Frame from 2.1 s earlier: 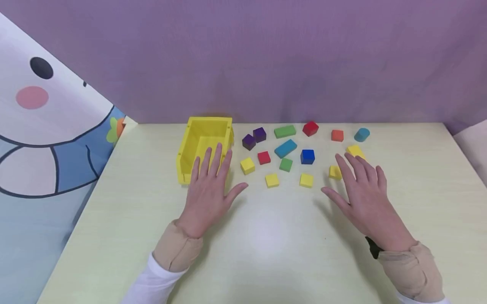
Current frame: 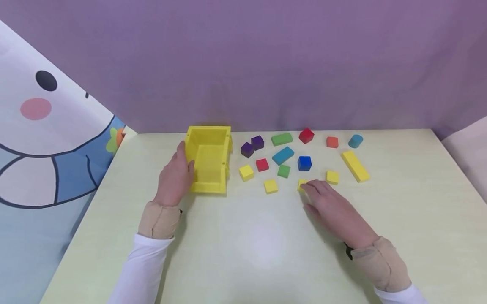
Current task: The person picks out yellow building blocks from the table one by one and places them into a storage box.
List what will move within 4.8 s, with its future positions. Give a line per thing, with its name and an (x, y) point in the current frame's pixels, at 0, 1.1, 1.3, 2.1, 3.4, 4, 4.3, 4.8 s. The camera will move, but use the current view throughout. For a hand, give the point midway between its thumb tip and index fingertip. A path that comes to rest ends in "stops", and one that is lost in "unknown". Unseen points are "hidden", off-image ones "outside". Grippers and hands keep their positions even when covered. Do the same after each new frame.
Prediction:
small yellow square block: (302, 185) (302, 185) (303, 186) (291, 178) (245, 169) (223, 165) (213, 165) hidden
right hand: (303, 199) (299, 190) (299, 190) (286, 183) (239, 172) (218, 170) (208, 171) (203, 173)

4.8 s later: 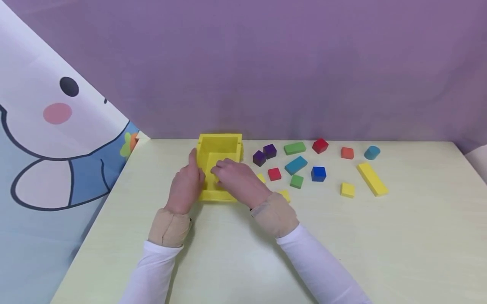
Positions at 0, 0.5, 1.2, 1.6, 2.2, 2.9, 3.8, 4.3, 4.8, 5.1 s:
yellow cube block: (260, 178) (260, 178) (260, 178) hidden hidden (257, 182) (250, 162) (233, 159) (225, 160) (223, 164)
right hand: (214, 180) (218, 184) (213, 182) (218, 177) (238, 174) (252, 187) (240, 168) (223, 164) (218, 165) (218, 166)

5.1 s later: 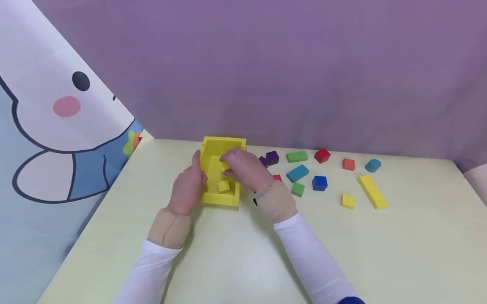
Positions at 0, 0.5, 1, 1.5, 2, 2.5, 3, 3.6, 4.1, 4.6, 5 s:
small yellow square block: (286, 202) (286, 202) (286, 202) (286, 202) (286, 202) (286, 202) hidden hidden (285, 205) (285, 201) (282, 192)
right hand: (221, 169) (221, 172) (225, 171) (220, 170) (213, 176) (219, 183) (241, 190) (267, 206) (277, 211) (277, 208) (273, 196)

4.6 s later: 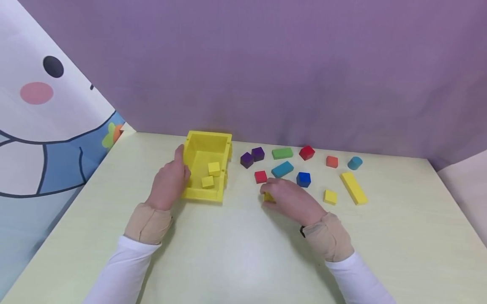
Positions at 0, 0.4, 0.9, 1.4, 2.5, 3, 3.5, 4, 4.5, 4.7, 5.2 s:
small yellow square block: (269, 197) (265, 188) (253, 181) (236, 169) (215, 157) (211, 157) hidden hidden hidden hidden (212, 158)
right hand: (261, 204) (257, 192) (244, 185) (230, 174) (208, 162) (204, 161) (205, 160) (205, 159) (207, 160) (210, 160) (206, 154)

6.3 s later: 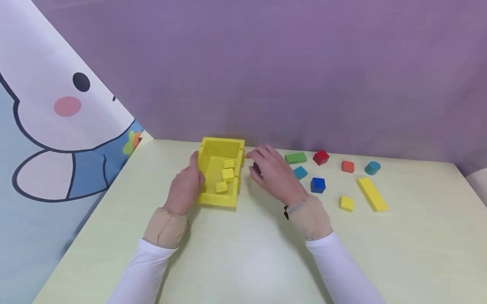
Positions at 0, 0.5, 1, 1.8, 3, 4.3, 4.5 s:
small yellow square block: (346, 203) (346, 203) (346, 203) (344, 205) (338, 199) (282, 186) (274, 185)

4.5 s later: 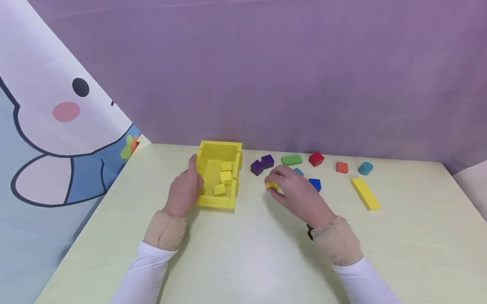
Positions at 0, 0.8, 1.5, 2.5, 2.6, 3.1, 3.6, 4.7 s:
small yellow square block: (272, 185) (247, 180) (226, 179) (207, 189) (206, 189) hidden hidden hidden
right hand: (266, 189) (241, 184) (220, 183) (204, 191) (205, 192) (206, 193) (207, 194) (210, 187)

